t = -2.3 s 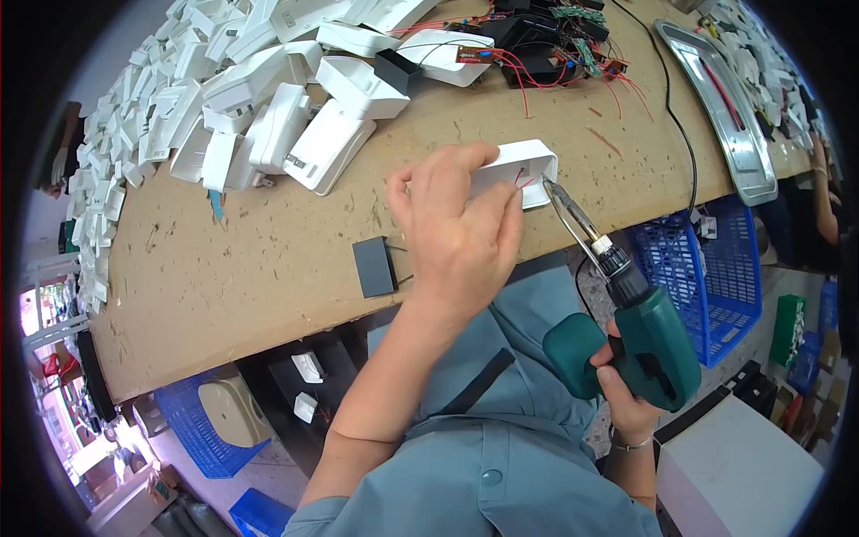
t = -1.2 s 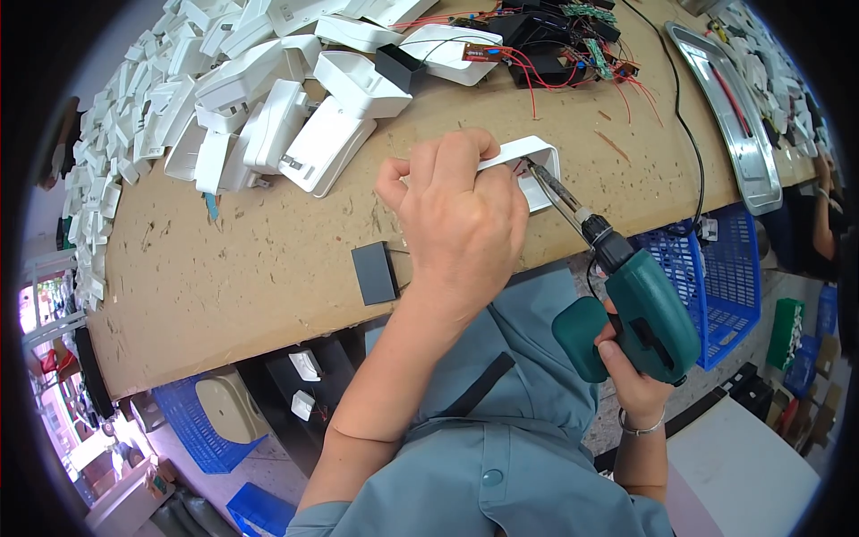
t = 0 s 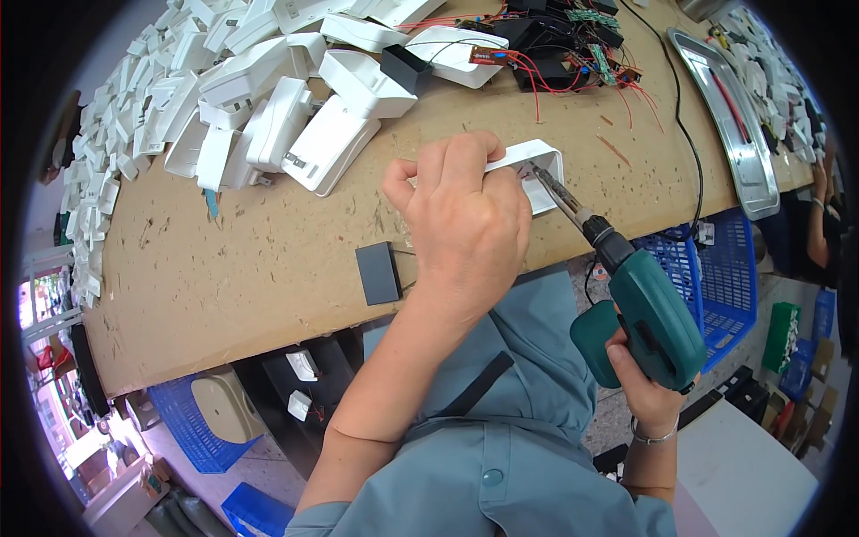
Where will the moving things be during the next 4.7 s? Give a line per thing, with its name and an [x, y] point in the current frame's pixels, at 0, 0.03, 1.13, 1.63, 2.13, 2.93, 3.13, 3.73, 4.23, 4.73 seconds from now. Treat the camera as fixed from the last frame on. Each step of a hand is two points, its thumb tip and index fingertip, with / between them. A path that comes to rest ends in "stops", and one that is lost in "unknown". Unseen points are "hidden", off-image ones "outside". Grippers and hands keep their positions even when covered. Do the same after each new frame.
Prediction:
green soldering gun: [652, 311] [652, 312] [652, 315] [649, 312] [678, 342] [690, 342] [696, 331] [698, 307] [680, 319] [683, 314]
white plastic housing: [521, 179] [521, 179] [520, 178] [520, 178] [521, 177] [520, 180] [519, 186] [291, 389] hidden hidden
black capacitor with wired circuit board: [378, 273] [379, 273] [378, 274] [378, 273] [379, 272] [378, 268] [379, 269] [295, 426] hidden hidden
white plastic housing: [330, 145] [330, 145] [330, 145] [330, 145] [330, 145] [330, 145] [330, 145] [330, 145] [330, 145] [376, 156]
left hand: [504, 186]/[502, 189] [504, 186]/[502, 189] [503, 184]/[501, 187] [505, 186]/[500, 190] [504, 186]/[499, 190] [510, 194]/[492, 139] [500, 206]/[482, 154] [292, 398]/[288, 372] [336, 353]/[327, 323] [351, 133]/[343, 114]
right hand: [609, 352]/[637, 302] [609, 352]/[636, 303] [606, 354]/[632, 307] [607, 352]/[631, 307] [623, 377]/[649, 323] [634, 375]/[669, 316] [646, 365]/[684, 307] [651, 348]/[678, 279] [629, 363]/[663, 292] [632, 352]/[667, 284]

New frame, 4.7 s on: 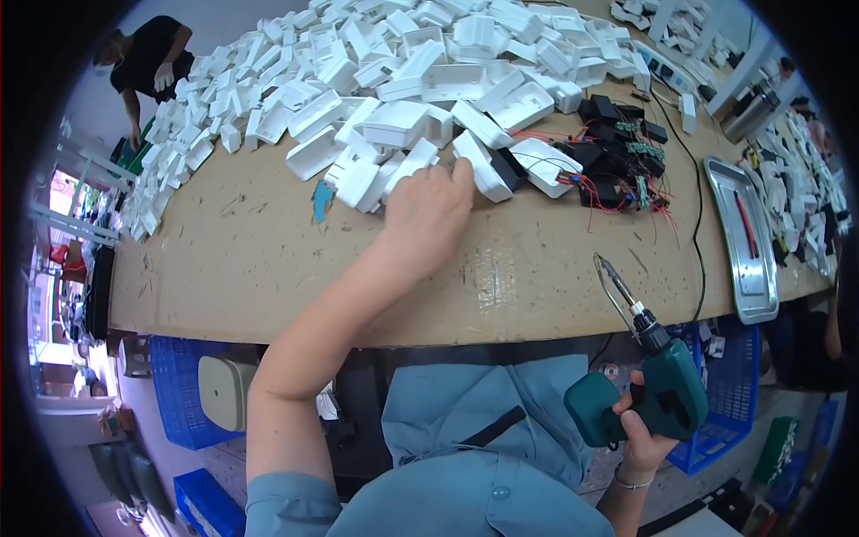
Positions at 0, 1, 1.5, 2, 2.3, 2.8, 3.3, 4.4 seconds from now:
green soldering gun: [670, 387] [685, 384] [690, 384] [694, 385] [691, 376] [680, 350] [643, 306] [694, 355]
white plastic housing: [472, 226] [539, 274] [545, 278] stops
black capacitor with wired circuit board: [507, 166] [507, 166] [507, 166] [505, 152] [504, 143] [444, 222] [383, 312] [410, 315]
left hand: [454, 202]/[453, 186] [503, 308]/[509, 252] [536, 244]/[548, 206] [579, 155]/[582, 155] [486, 30]/[488, 28] [434, 242]/[444, 228] [499, 311]/[511, 301] [539, 328]/[547, 320]
right hand: [625, 412]/[661, 364] [640, 409]/[675, 364] [647, 408]/[679, 365] [653, 406]/[683, 366] [648, 400]/[678, 358] [640, 386]/[661, 332] [610, 343]/[623, 283] [653, 396]/[671, 335]

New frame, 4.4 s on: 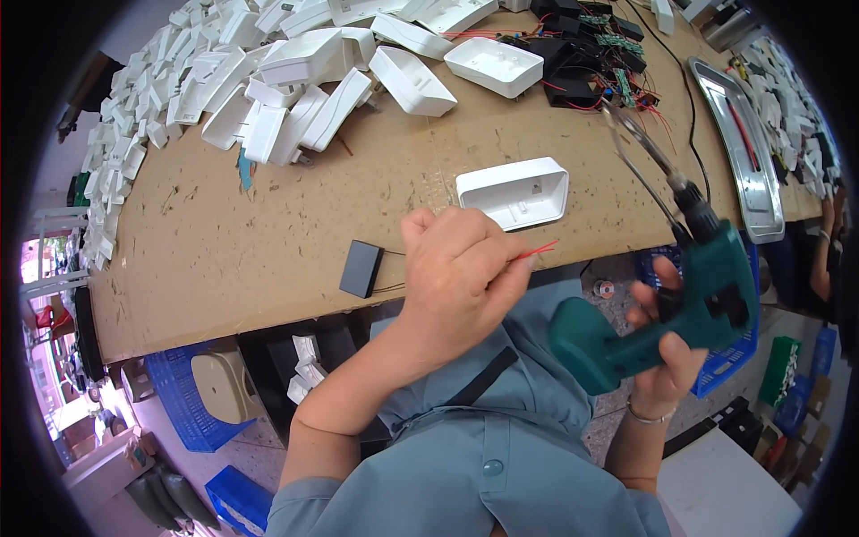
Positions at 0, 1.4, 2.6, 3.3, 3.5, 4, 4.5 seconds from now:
green soldering gun: [711, 285] [638, 329] [637, 328] [635, 327] [635, 326] [637, 330] [640, 335]
white plastic housing: [511, 195] [526, 192] stops
left hand: [518, 260]/[526, 249] [516, 206]/[510, 199] [520, 209]/[513, 203] [515, 204]/[514, 197] unknown
right hand: [667, 336]/[680, 258] [593, 370]/[611, 325] [589, 367]/[610, 335] [588, 365]/[614, 330] [593, 365]/[613, 328] [593, 371]/[618, 321] [594, 378]/[620, 326]

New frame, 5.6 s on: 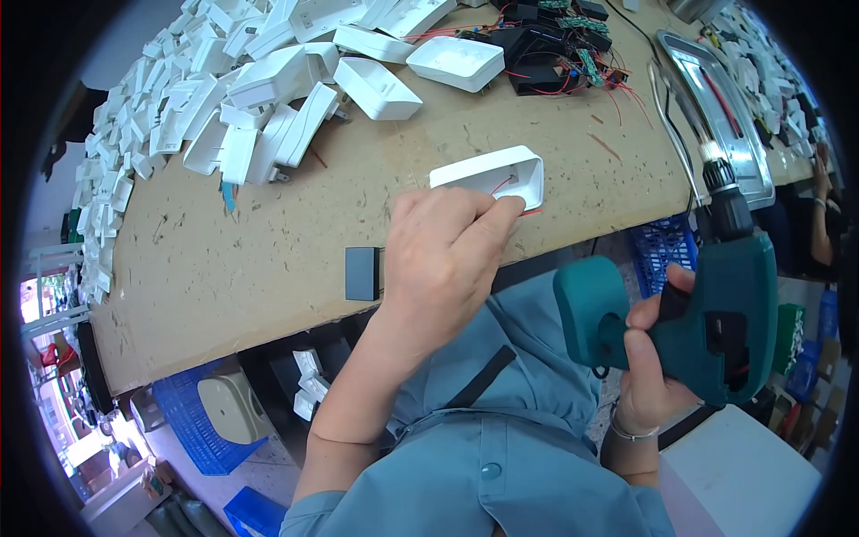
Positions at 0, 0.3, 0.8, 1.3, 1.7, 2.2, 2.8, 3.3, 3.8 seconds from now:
green soldering gun: [722, 315] [679, 261] [746, 207] [700, 140] [702, 140] [702, 140] [702, 140] [719, 179] [639, 356]
left hand: [496, 231]/[510, 211] [502, 231]/[511, 216] [508, 224]/[510, 215] [504, 228]/[504, 214] [503, 233]/[506, 218] [505, 239]/[504, 222] [492, 201]/[489, 194] [492, 192]/[491, 188] [494, 191]/[492, 187]
right hand: [626, 330]/[698, 268] [582, 281]/[620, 219] [671, 194]/[728, 154] [625, 198]/[669, 157] [559, 282]/[568, 245] [539, 232]/[534, 222] [631, 259]/[681, 224] [664, 202]/[701, 158] [596, 367]/[617, 328]

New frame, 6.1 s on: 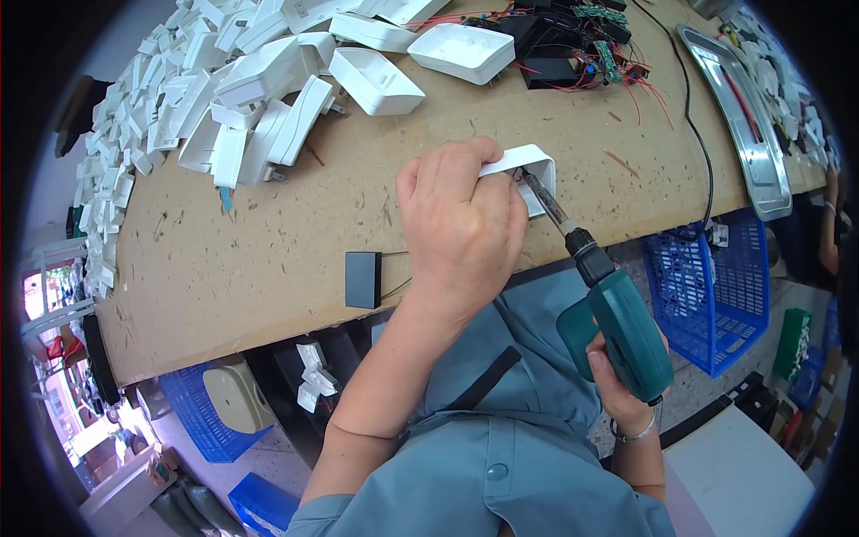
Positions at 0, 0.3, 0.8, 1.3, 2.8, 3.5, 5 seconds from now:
green soldering gun: [628, 332] [630, 329] [631, 328] [649, 351] [715, 330] [700, 319] [627, 356]
white plastic housing: hidden [510, 182] [509, 179] [508, 177] [471, 177] [466, 175] [485, 184]
black capacitor with wired circuit board: hidden [362, 280] [363, 279] [364, 279] [360, 303] hidden [481, 287]
right hand: [586, 357]/[624, 309] [585, 357]/[623, 309] [586, 356]/[621, 308] [598, 365]/[612, 336] [666, 348]/[709, 285] [646, 347]/[684, 275] [582, 378]/[587, 360]

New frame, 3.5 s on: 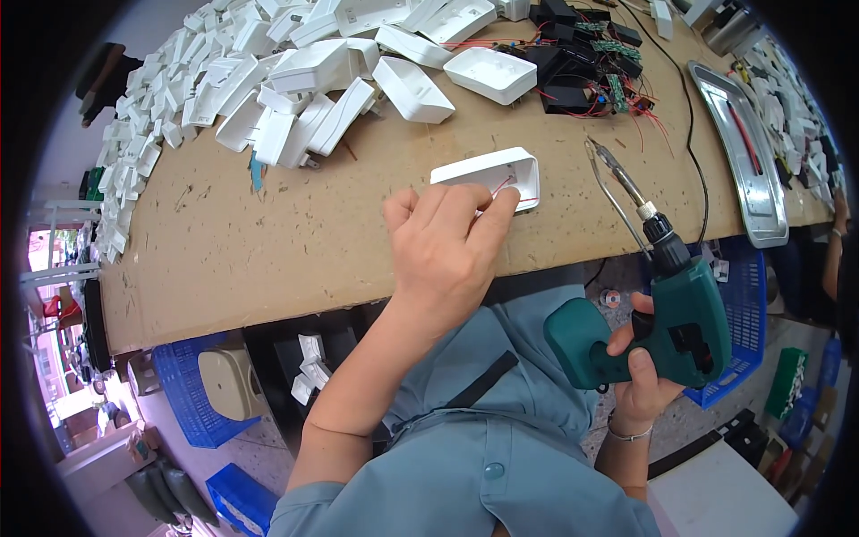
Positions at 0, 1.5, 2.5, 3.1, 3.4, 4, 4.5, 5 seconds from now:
green soldering gun: [687, 322] [622, 360] [617, 335] [617, 335] [616, 334] [618, 337] [615, 337] [618, 350]
white plastic housing: [486, 181] [501, 191] stops
left hand: [489, 224]/[503, 200] [491, 190]/[489, 190] [487, 196]/[484, 203] [488, 199]/[486, 199] [489, 194]/[493, 194] stops
right hand: [637, 349]/[675, 287] [575, 379]/[581, 363] [571, 361]/[585, 337] [573, 367]/[608, 321] [570, 363]/[606, 317] [571, 365]/[585, 336] [566, 367]/[591, 324] [570, 376]/[581, 349]

